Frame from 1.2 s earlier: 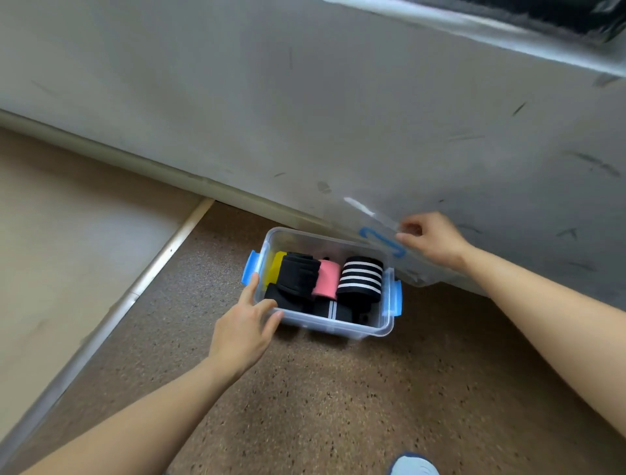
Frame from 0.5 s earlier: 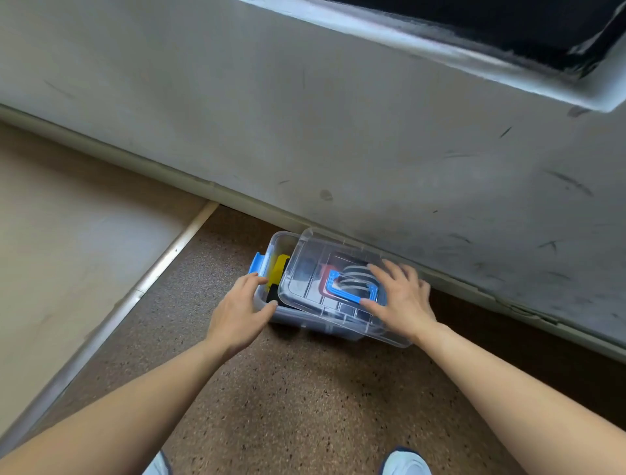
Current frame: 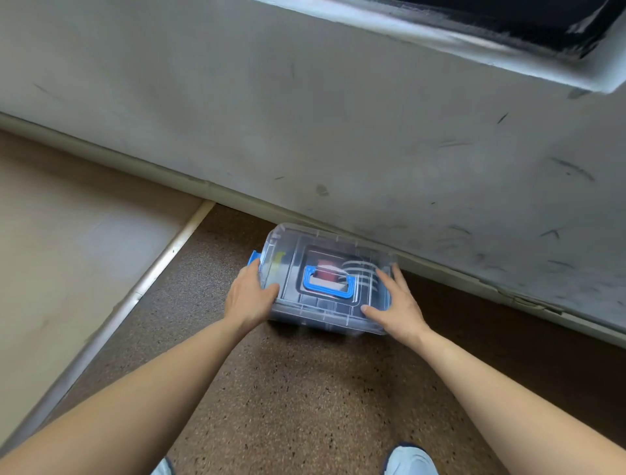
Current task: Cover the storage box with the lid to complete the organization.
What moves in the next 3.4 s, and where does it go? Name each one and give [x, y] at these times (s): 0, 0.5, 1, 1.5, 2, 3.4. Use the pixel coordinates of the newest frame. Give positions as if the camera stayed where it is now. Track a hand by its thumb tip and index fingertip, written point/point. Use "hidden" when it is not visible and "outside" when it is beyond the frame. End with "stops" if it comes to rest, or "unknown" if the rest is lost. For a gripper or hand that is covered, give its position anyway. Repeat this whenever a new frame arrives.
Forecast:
left hand: [276, 285]/[261, 265] [264, 278]/[257, 257] [361, 315]/[357, 272] [365, 320]/[363, 282] [358, 318]/[358, 282] [261, 279]/[260, 272]
right hand: [361, 307]/[377, 269] [369, 293]/[397, 266] [378, 291]/[392, 289] [387, 295]/[401, 285] [381, 294]/[390, 281] [271, 300]/[269, 269]

